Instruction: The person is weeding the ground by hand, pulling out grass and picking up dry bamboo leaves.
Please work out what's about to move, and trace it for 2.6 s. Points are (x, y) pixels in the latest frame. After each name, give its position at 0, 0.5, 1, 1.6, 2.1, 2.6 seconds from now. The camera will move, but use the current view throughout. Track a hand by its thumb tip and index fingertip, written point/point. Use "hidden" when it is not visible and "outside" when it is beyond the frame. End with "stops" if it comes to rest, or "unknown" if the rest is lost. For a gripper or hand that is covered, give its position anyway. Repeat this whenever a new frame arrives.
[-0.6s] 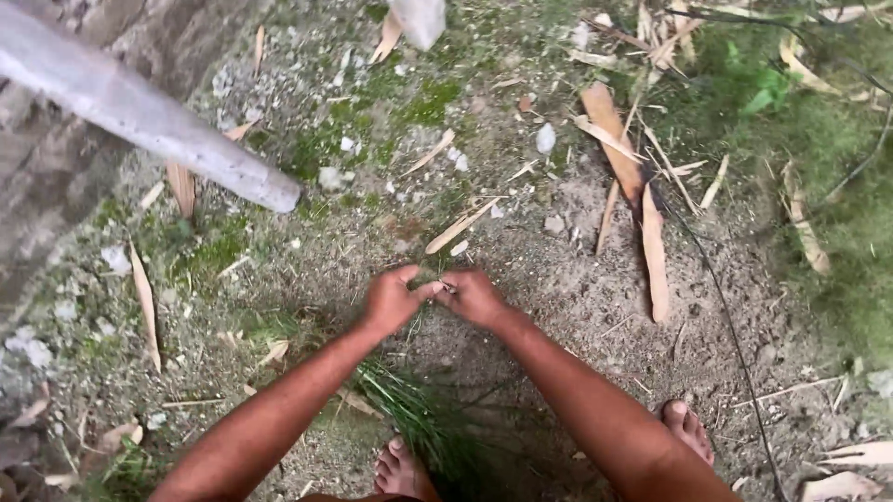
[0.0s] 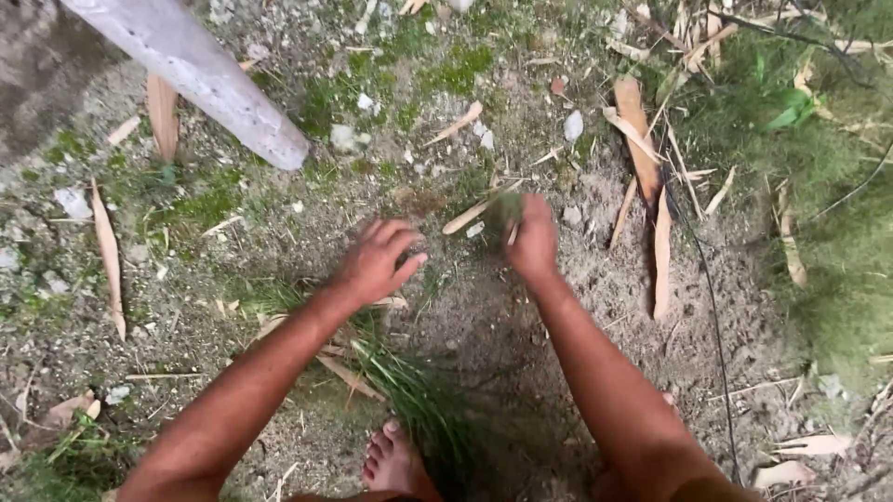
small green grass tuft: (508, 212) (482, 176) hidden hidden hidden hidden
left hand: (423, 259)/(418, 234) (403, 317)/(407, 299) (371, 276)/(359, 270) (402, 299)/(406, 244) (408, 299)/(403, 242) (409, 296)/(403, 242)
right hand: (513, 223)/(507, 215) (504, 181)/(493, 186) (518, 177)/(516, 153) (542, 158)/(543, 164) (541, 137)/(547, 144) (519, 166)/(528, 146)

